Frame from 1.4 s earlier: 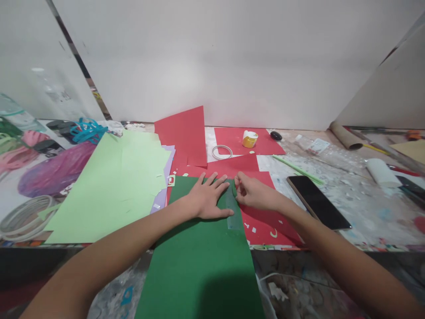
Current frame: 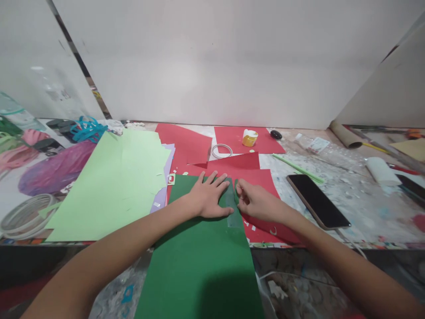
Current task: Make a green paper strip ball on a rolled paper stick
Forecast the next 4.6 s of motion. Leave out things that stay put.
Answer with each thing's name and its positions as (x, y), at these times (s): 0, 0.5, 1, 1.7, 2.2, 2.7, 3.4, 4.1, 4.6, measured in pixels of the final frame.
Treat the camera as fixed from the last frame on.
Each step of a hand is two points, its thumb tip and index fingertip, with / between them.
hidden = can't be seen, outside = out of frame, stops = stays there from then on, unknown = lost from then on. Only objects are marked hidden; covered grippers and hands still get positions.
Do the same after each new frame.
dark green paper sheet: (201, 240) (201, 240) (201, 241) (201, 244) (201, 244) (201, 241) (203, 239) (208, 195) (210, 202)
clear plastic ruler: (231, 202) (232, 203) (232, 202) (231, 203) hidden hidden (231, 201) (231, 178) (237, 193)
dark green paper strip: (236, 189) (235, 190) (238, 195) (238, 196) (236, 202) (238, 200) (238, 195) (239, 171) (240, 170)
right hand: (242, 205)/(241, 197) (243, 211)/(243, 201) (242, 214)/(243, 206) (244, 221)/(244, 211) (245, 223)/(244, 216) (246, 226)/(248, 218) (241, 213)/(245, 207) (240, 184)/(242, 177) (241, 184)/(244, 176)

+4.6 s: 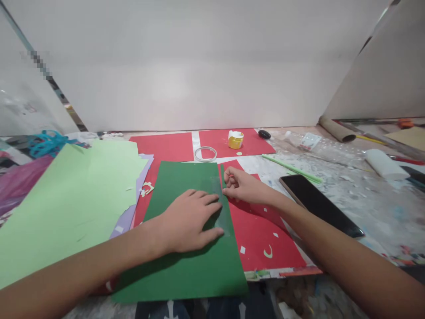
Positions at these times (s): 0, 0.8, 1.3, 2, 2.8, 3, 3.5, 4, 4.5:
clear plastic ruler: (220, 205) (221, 214) stops
dark green paper strip: (223, 175) (224, 176) (226, 180) (225, 179) (224, 181) (219, 184) (216, 184) (220, 187) (223, 190)
left hand: (223, 231)/(222, 202) (225, 238)/(221, 202) (228, 238)/(222, 202) stops
right hand: (225, 193)/(228, 183) (226, 194)/(229, 183) (229, 202)/(228, 189) (229, 202)/(227, 189) (230, 205)/(225, 190) (230, 204)/(224, 190) (230, 207)/(225, 191) (230, 213)/(226, 195) (230, 217)/(230, 200)

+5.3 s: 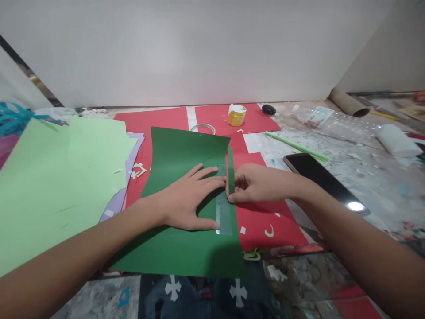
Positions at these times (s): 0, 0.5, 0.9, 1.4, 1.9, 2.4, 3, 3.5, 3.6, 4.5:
clear plastic ruler: (223, 198) (215, 208) (207, 217) (208, 215) (208, 215) (208, 214) (208, 214) (208, 215) (208, 215) (197, 216)
dark green paper strip: (230, 170) (226, 175) (221, 161) (223, 162) (223, 163) (227, 167) (225, 178) (229, 177) (230, 178) (236, 136)
left hand: (219, 231)/(228, 189) (225, 231)/(212, 198) (220, 231)/(218, 211) (223, 222)/(225, 214) (223, 221)/(226, 213) (222, 221)/(225, 213) (222, 222)/(225, 213) (222, 222)/(225, 213) (223, 222)/(226, 213) (235, 127)/(242, 112)
right hand: (232, 200)/(244, 201) (236, 208)/(239, 207) (231, 200)/(232, 201) (230, 198)/(231, 201) (232, 200)/(232, 203) (235, 205)/(233, 206) (237, 206)/(235, 209) (238, 208)/(235, 209) (240, 209)/(237, 210) (230, 128)/(241, 142)

